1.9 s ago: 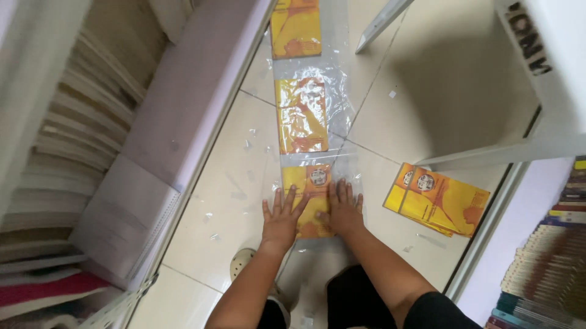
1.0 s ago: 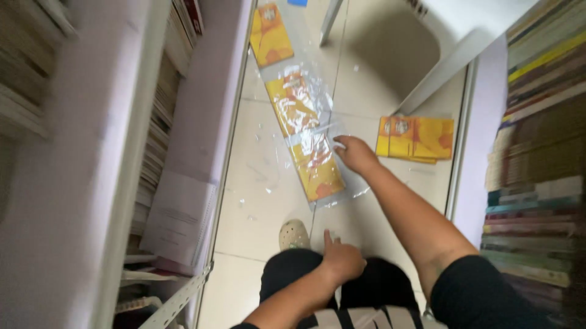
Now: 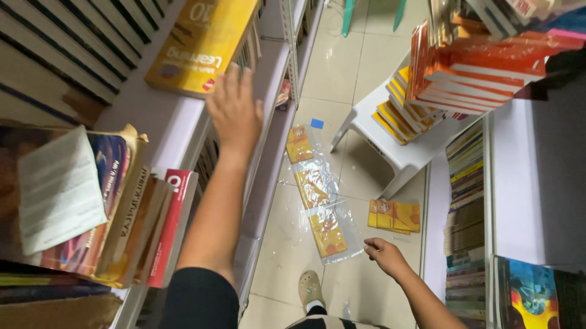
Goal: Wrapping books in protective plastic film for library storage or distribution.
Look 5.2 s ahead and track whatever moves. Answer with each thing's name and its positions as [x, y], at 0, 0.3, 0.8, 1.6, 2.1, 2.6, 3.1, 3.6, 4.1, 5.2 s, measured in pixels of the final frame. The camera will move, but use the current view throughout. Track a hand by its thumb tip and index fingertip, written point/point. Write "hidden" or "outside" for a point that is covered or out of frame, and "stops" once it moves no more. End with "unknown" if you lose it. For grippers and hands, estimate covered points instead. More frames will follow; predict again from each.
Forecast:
blue-handled scissors: hidden hidden outside outside [379, 145] [367, 204] [344, 217] [350, 214] [351, 209] [353, 199]
left hand: [261, 107]/[249, 75] [217, 85]/[212, 57] [219, 86]/[211, 59] [221, 91]/[214, 66] [228, 78]/[216, 61] unknown
right hand: [365, 247]/[366, 242] [352, 186]/[352, 180] outside outside [387, 160]/[384, 153] [371, 223]/[365, 214] [351, 225]/[347, 222] [356, 221]/[354, 220] [360, 213]/[357, 208] [362, 202]/[355, 199]

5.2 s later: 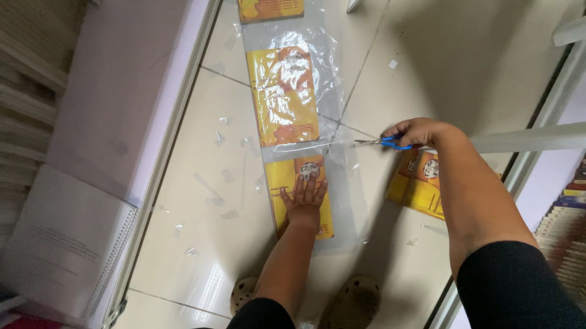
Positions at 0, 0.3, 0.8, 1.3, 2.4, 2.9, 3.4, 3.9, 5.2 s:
blue-handled scissors: [383, 143] [374, 142] [371, 141] [370, 142] [360, 141] [359, 142] [353, 143] [348, 143] [343, 144]
left hand: [319, 235]/[324, 180] [319, 234]/[324, 180] [318, 234]/[324, 180] [316, 234]/[324, 180] [318, 231]/[326, 178] [317, 229]/[327, 178] [312, 221]/[327, 179] [311, 217]/[327, 179] [314, 214]/[328, 179]
right hand: [397, 149]/[382, 139] [389, 149]/[374, 139] [385, 146]/[371, 138] [385, 147]/[372, 139] [373, 146]/[359, 139] [373, 146]/[359, 139] [366, 148]/[353, 142] [363, 147]/[350, 140] [359, 146]/[346, 141]

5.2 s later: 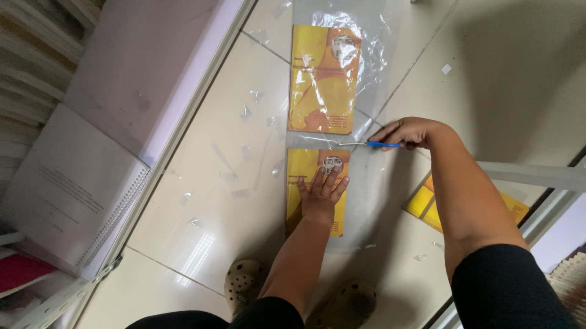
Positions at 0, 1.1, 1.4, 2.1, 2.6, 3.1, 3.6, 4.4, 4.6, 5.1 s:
blue-handled scissors: [371, 144] [370, 147] [368, 151] [367, 147] [399, 152] [375, 182] [385, 217] [397, 148] [396, 151] [415, 148]
left hand: [325, 210]/[347, 177] [326, 215]/[348, 177] [327, 217]/[348, 179] [325, 207]/[349, 177] [330, 210]/[351, 181] [336, 237]/[351, 185] [336, 245]/[350, 189] [328, 233]/[348, 182] [331, 234]/[348, 181] [325, 232]/[346, 180]
right hand: [388, 150]/[374, 142] [384, 156]/[371, 147] [385, 155]/[371, 147] [383, 155]/[369, 145] [408, 164]/[402, 148] [375, 199]/[382, 180] [386, 241]/[387, 216] [409, 158]/[394, 144] [411, 159]/[395, 147] [430, 153]/[416, 146]

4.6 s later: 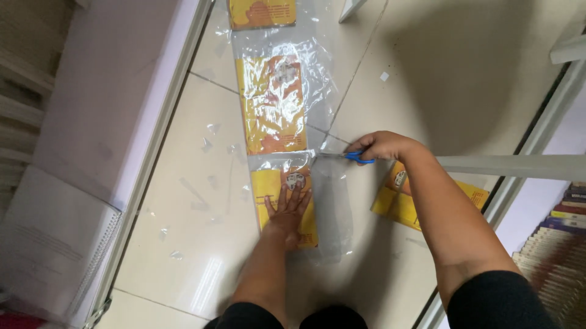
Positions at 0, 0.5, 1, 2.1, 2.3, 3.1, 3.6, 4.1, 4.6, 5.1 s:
blue-handled scissors: [348, 156] [366, 151] [339, 158] [312, 161] [307, 160] [297, 163] [294, 167] [296, 167] [295, 164] [288, 164]
right hand: [362, 162]/[347, 153] [378, 154]/[367, 149] [352, 159]/[340, 154] [326, 165]/[314, 157] [322, 163]/[311, 157] [309, 164]/[299, 158] [304, 172]/[297, 169] [310, 176]/[302, 165] [311, 167]/[302, 165] [300, 168]/[293, 164]

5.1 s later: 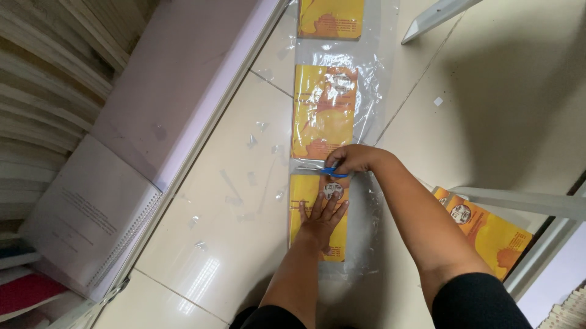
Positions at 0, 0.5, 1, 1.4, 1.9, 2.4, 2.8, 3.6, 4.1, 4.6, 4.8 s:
blue-handled scissors: [324, 171] [319, 170] [316, 171] [314, 171] [331, 166] [350, 167] [317, 170] [346, 167] [394, 170] [401, 179] [398, 172]
right hand: [336, 177]/[329, 171] [330, 178]/[324, 172] [326, 180]/[321, 172] [324, 177]/[319, 170] [344, 167]/[337, 164] [362, 169]/[357, 165] [328, 173]/[322, 168] [360, 170]/[351, 166] [407, 175]/[399, 166] [416, 182]/[411, 176] [411, 179]/[400, 171]

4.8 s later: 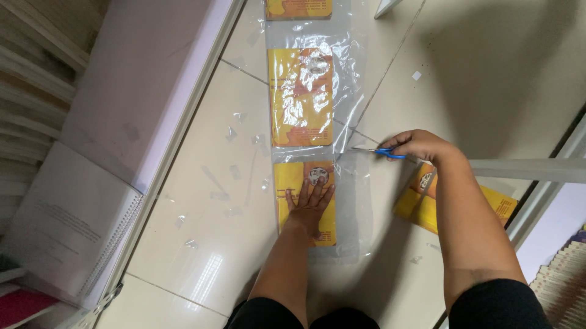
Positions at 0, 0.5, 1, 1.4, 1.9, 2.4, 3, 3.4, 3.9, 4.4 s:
blue-handled scissors: [379, 152] [358, 153] [339, 153] [340, 151] [339, 153] [342, 152] [339, 153] [336, 151] stops
right hand: [392, 158]/[382, 151] [370, 158]/[361, 151] [352, 156]/[342, 153] [351, 152]/[341, 152] [354, 157]/[343, 152] [357, 157]/[345, 152] [355, 156]/[342, 151] [350, 155]/[338, 150] [351, 154]/[341, 152] [348, 158]/[337, 152]

